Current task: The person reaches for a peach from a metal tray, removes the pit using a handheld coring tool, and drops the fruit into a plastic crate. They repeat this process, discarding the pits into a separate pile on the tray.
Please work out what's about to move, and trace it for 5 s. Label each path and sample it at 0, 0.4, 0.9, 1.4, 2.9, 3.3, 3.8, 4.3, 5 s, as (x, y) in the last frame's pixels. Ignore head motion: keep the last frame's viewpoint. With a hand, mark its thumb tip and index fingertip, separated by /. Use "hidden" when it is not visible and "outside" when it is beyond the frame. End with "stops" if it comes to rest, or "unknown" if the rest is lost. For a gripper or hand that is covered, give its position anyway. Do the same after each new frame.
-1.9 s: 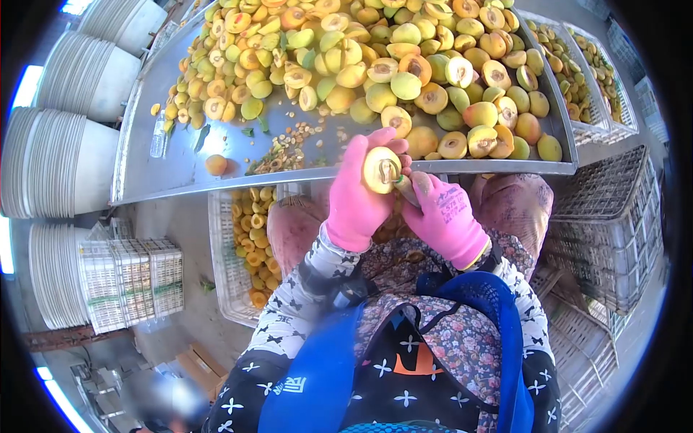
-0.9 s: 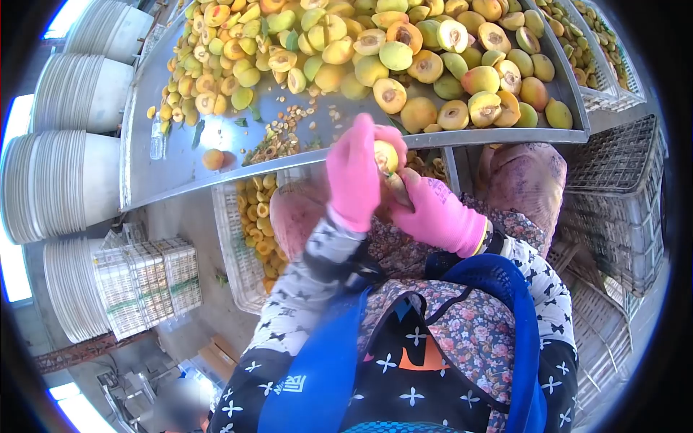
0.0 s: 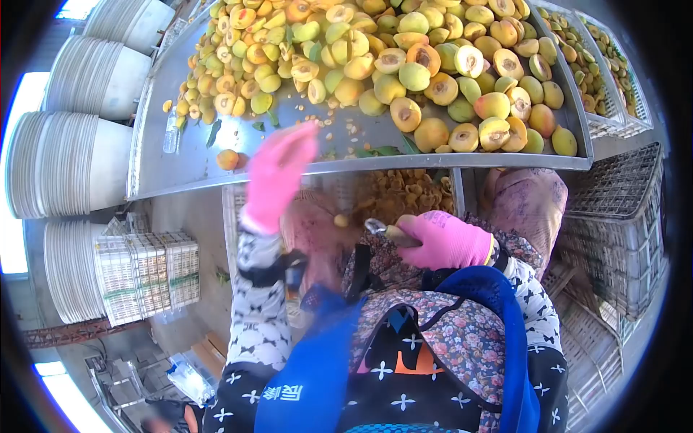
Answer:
metal coring tool with wooden handle: (392, 233) (430, 179) (414, 183) (404, 197) (417, 181) (414, 187) (401, 196) (403, 194) (398, 204)
yellow peach half: (405, 114) (401, 125) (394, 172) (395, 173) hidden hidden hidden hidden hidden
yellow peach half: (390, 89) (390, 89) (390, 89) (390, 89) (385, 159) (395, 183) (387, 188) stops
left hand: (309, 150)/(310, 130) (402, 131)/(401, 108) (377, 151)/(398, 136) (396, 149)/(400, 144) (369, 138)/(391, 127) (403, 187)/(403, 155) (394, 185)/(392, 166) (390, 173)/(391, 159) (376, 165)/(384, 161)
right hand: (402, 253)/(407, 239) (423, 204)/(429, 197) (410, 200)/(419, 179) (400, 216)/(410, 205) (414, 197)/(422, 180) (418, 204)/(420, 183) (404, 217)/(409, 201) (406, 212)/(413, 198) (387, 225)/(399, 216)

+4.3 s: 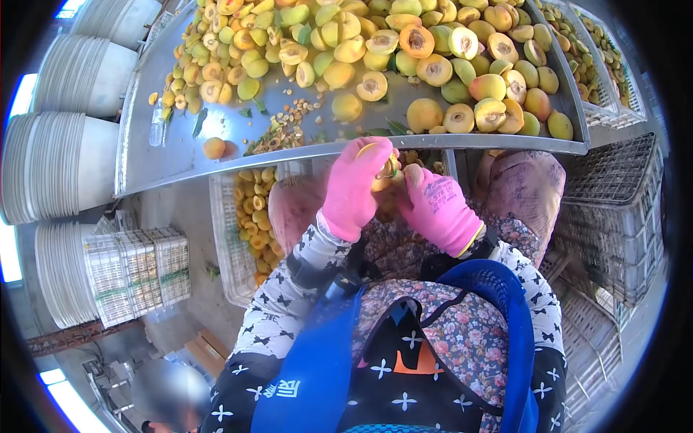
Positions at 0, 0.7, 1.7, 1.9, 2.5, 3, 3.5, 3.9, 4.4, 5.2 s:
metal coring tool with wooden handle: (397, 176) (393, 186) (396, 185) (397, 185) (398, 184) (403, 209) (408, 179) (409, 199) (403, 178) (393, 182)
yellow peach half: (381, 168) (380, 166) (390, 158) (393, 156) (399, 156) (399, 178) hidden hidden hidden hidden
yellow peach half: (346, 106) (346, 106) (346, 106) (346, 106) (346, 106) (346, 106) (346, 106) (333, 125) (363, 160) (384, 167)
left hand: (386, 153)/(385, 140) (370, 145)/(377, 142) (367, 127)/(389, 132) (379, 127)/(395, 135) (381, 118)/(406, 135) (405, 143)/(413, 168) (337, 117)/(321, 103) (305, 109)/(339, 89) (338, 141)/(358, 110) (381, 144)/(381, 124)
right hand: (401, 195)/(409, 181) (382, 209)/(395, 199) (392, 207)/(399, 194) (391, 212)/(394, 206) (395, 208)/(398, 199) (406, 246)/(408, 245) (408, 193)/(422, 187) (416, 218)/(421, 202) (393, 208)/(394, 198) (398, 205)/(403, 185)

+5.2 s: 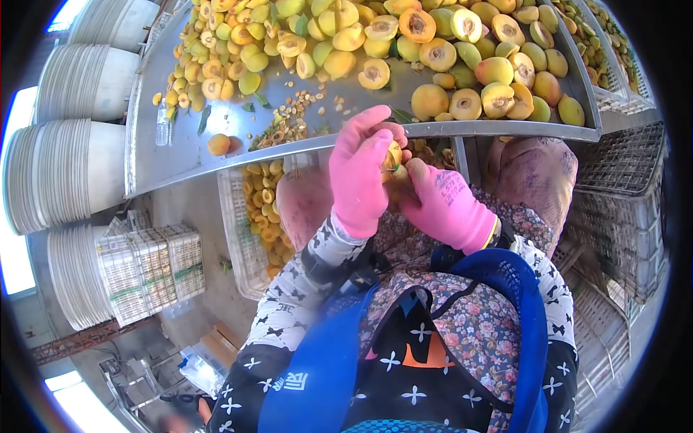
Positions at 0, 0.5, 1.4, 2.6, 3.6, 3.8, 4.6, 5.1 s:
metal coring tool with wooden handle: (398, 173) (395, 177) (431, 134) (403, 179) (386, 214) (384, 227) (446, 172) (405, 176)
yellow peach half: (388, 158) (386, 162) (406, 162) (396, 153) (371, 184) (352, 209) hidden hidden
yellow peach half: (374, 74) (374, 74) (374, 74) (374, 74) (374, 74) (374, 74) (380, 67) (337, 157)
left hand: (383, 135)/(382, 113) (390, 143)/(395, 120) (407, 160)/(412, 123) (386, 123)/(394, 109) (348, 143)/(376, 132) (335, 168)/(370, 156) (394, 82)/(374, 62) (326, 144)/(340, 114)
right hand: (404, 197)/(409, 176) (400, 194)/(406, 175) (418, 158)/(422, 138) (395, 205)/(399, 191) (382, 245)/(384, 242) (383, 261)/(383, 257) (441, 187)/(453, 177) (404, 205)/(407, 172)

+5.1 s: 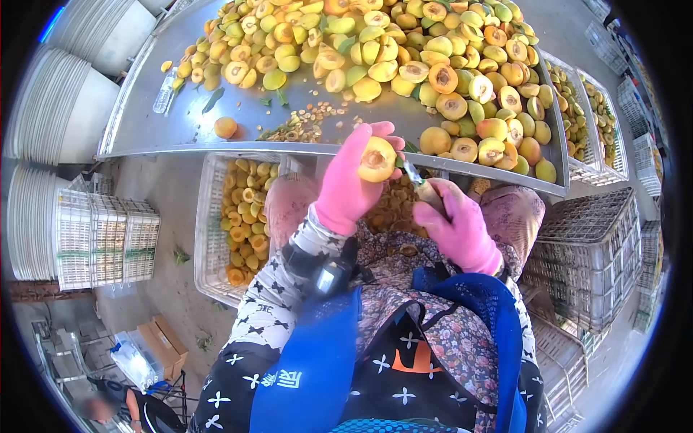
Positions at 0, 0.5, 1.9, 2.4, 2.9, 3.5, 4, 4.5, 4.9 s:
metal coring tool with wooden handle: (423, 188) (397, 199) (364, 251) (428, 219) (443, 192) (422, 178) (415, 188) (408, 186) (432, 165)
yellow peach half: (376, 159) (384, 174) (336, 210) hidden hidden hidden hidden hidden hidden
large orange-yellow peach half: (435, 141) (435, 141) (435, 141) (441, 140) (379, 127) (402, 162) (397, 168) stops
left hand: (374, 145)/(386, 126) (380, 146)/(391, 144) (326, 164)/(346, 193) (451, 152)/(445, 126) (389, 134)/(382, 108) (405, 144)/(415, 132) (406, 141)/(414, 134) (386, 136)/(404, 135) (389, 143)/(405, 137)
right hand: (419, 210)/(424, 186) (387, 218)/(399, 201) (373, 271)/(366, 263) (432, 237)/(441, 226) (446, 207)/(457, 197) (422, 192)/(433, 178) (412, 202)/(423, 190) (403, 202)/(412, 191) (435, 178)/(440, 169)

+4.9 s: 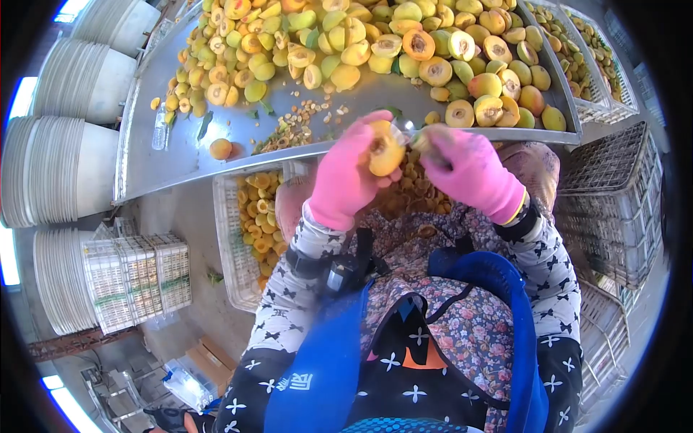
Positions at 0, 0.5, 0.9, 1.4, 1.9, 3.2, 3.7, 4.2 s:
metal coring tool with wooden handle: (419, 142) (442, 121) (438, 123) (426, 132) (396, 190) (391, 182) (402, 212) (449, 210)
large orange-yellow peach half: (383, 148) (400, 137) (399, 140) (381, 138) (357, 136) (378, 149) (306, 194) hidden
small yellow peach scrap: (432, 118) (432, 118) (432, 118) (432, 118) (432, 118) (432, 118) (432, 118) (444, 105)
left hand: (364, 131)/(384, 119) (370, 132)/(382, 106) (391, 135)/(396, 109) (361, 123)/(369, 105) (342, 122)/(358, 105) (359, 124)/(375, 126) (307, 159)/(323, 166) (448, 118)/(438, 104)
right hand: (425, 155)/(429, 145) (413, 143)/(421, 131) (412, 160)/(414, 137) (405, 153)/(418, 142) (400, 220)/(401, 202) (386, 203)/(393, 192) (412, 233)/(415, 228) (457, 233)/(463, 215)

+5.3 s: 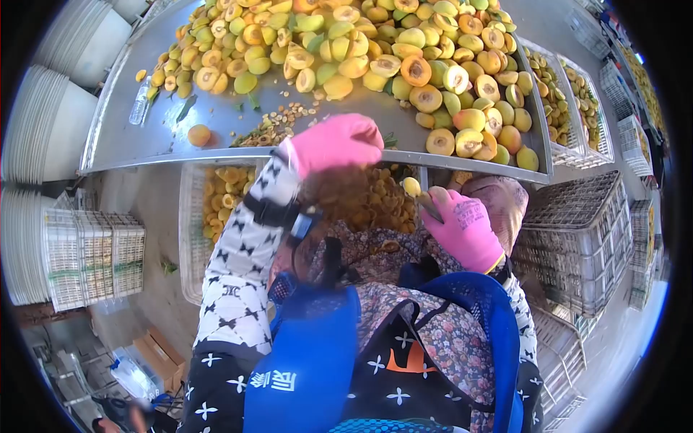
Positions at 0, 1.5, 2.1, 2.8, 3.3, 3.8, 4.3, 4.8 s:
metal coring tool with wooden handle: (426, 201) (410, 160) (400, 163) (390, 176) (378, 187) (379, 215) (390, 219) (394, 207)
yellow peach half: hidden (384, 151) (376, 145) (376, 153) (378, 158) (281, 179) hidden hidden
left hand: (382, 159)/(385, 145) (373, 139)/(388, 128) (353, 121)/(378, 110) (366, 115)/(384, 123) (367, 115)/(391, 141) (286, 144)/(302, 156) (362, 90)/(337, 71) (372, 130)/(355, 106)
right hand: (426, 213)/(433, 203) (396, 177)/(406, 158) (394, 179)/(405, 158) (384, 193)/(392, 179) (371, 206)/(377, 199) (383, 240)/(385, 234) (396, 234)/(403, 225) (398, 223)/(406, 214)

